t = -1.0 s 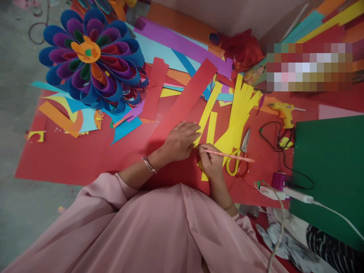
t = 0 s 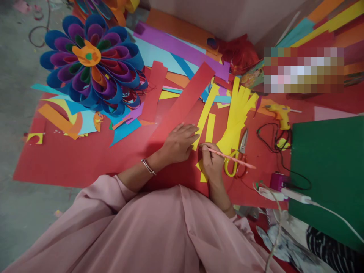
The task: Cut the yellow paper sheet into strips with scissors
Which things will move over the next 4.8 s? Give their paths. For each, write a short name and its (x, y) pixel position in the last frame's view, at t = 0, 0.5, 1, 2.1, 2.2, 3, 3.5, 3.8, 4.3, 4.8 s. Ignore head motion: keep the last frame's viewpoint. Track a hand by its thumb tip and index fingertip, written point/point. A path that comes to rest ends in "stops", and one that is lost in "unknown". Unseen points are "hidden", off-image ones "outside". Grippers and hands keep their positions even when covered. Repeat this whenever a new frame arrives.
pink pencil: (230, 158) (225, 149) (252, 130) (256, 128) stops
yellow paper strip: (206, 114) (208, 113) (219, 127) (219, 127) (219, 127) (209, 126) (207, 125) (206, 125) (212, 125) (224, 130)
left hand: (190, 144)/(200, 138) (191, 145)/(201, 138) (196, 163)/(204, 145) (205, 103)/(202, 107) (213, 102)/(206, 101) (207, 104)/(206, 104) (205, 108)/(205, 104) (205, 108)/(205, 106) (209, 110)/(207, 98) (222, 116)/(220, 114)
right hand: (204, 146)/(198, 148) (200, 149)/(196, 154) (256, 144)/(265, 137) (222, 126)/(222, 114) (216, 123)/(219, 110) (222, 104)/(226, 101) (213, 98)/(219, 94) (210, 98)/(212, 100) (211, 97)/(216, 100) (241, 156)/(244, 148)

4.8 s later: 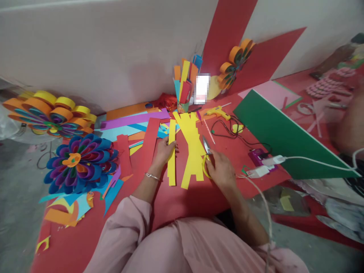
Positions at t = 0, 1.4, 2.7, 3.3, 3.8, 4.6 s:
bunch of yellow paper strips: (193, 146) (189, 150) (189, 153) (190, 154) (188, 153) (170, 102)
scissors with yellow and red handles: (209, 155) (218, 150) stops
left hand: (177, 141)/(176, 140) (180, 141)/(180, 144) (178, 141)/(178, 143) (181, 152)/(182, 154) (181, 152)/(182, 154) (194, 133)/(195, 130)
right hand: (208, 159)/(207, 152) (194, 142)/(194, 146) (183, 139)/(185, 136) (191, 152)/(194, 155) (189, 152)/(191, 153) (181, 147)/(182, 150)

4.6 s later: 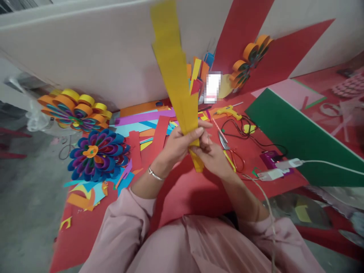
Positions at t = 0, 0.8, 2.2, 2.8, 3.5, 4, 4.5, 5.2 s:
bunch of yellow paper strips: (182, 99) (191, 134) (186, 139) (184, 136) (175, 140) (176, 148) (187, 175) (197, 160)
left hand: (205, 129)/(205, 126) (208, 135)/(207, 140) (206, 134)/(207, 132) (201, 130)/(201, 133) (175, 123)/(181, 128) (176, 136)/(181, 142) (202, 177)/(197, 182) (192, 170)/(186, 158)
right hand: (190, 144)/(191, 147) (183, 151)/(183, 152) (177, 154)/(178, 151) (178, 155)/(180, 150) (180, 152)/(181, 157) (180, 160)/(179, 163) (184, 177)/(182, 177) (201, 177)/(199, 181)

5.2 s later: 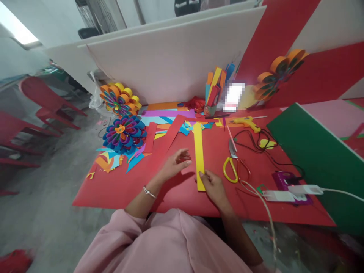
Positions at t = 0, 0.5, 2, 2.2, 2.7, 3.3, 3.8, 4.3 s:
bunch of yellow paper strips: (200, 157) (203, 162) (136, 159) (125, 163) (127, 161) (157, 159) (185, 163) (185, 164)
short red paper strip: (150, 137) (150, 137) (150, 137) (150, 137) (150, 138) (180, 157) hidden hidden
left hand: (191, 162)/(190, 152) (187, 158)/(190, 161) (143, 152)/(149, 158) (129, 154)/(135, 160) (132, 153)/(136, 158) (163, 150)/(165, 156) (193, 154)/(195, 160) (192, 155)/(198, 158)
right hand: (199, 172)/(197, 177) (202, 172)/(203, 174) (167, 152)/(168, 155) (154, 140)/(155, 143) (152, 136)/(154, 139) (176, 149)/(184, 151) (184, 145)/(189, 151) (198, 138)/(200, 143)

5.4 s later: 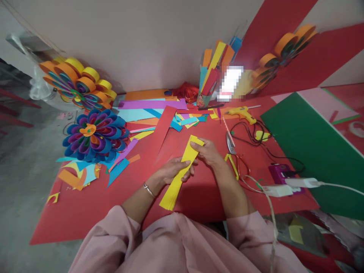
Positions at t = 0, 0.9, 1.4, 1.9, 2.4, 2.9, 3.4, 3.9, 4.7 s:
bunch of yellow paper strips: (182, 172) (184, 174) (191, 178) (185, 167) (188, 162) (184, 164) (181, 168) stops
left hand: (192, 161)/(197, 164) (196, 164)/(199, 169) (194, 176)/(198, 173) (159, 175)/(163, 172) (180, 180)/(183, 167) (163, 179)/(168, 170) (157, 185)/(164, 176) (159, 187)/(165, 176) (160, 189)/(165, 178)
right hand: (190, 143)/(193, 145) (191, 144)/(194, 147) (196, 146)/(201, 147) (194, 140)/(199, 142) (196, 143)/(200, 140) (198, 160)/(199, 149) (202, 162)/(197, 157) (205, 165)/(199, 160) (204, 165)/(199, 158)

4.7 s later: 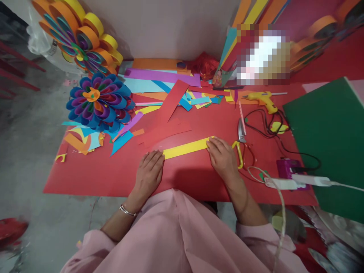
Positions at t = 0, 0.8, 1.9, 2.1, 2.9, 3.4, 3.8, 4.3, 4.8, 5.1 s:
right hand: (208, 149)/(205, 142) (207, 149)/(205, 142) (206, 149)/(206, 141) (206, 149)/(206, 142) (207, 149)/(206, 141) (207, 149)/(206, 142) (206, 149)/(205, 142) (206, 148)/(205, 142) (208, 149)/(208, 141) (221, 150)/(220, 136)

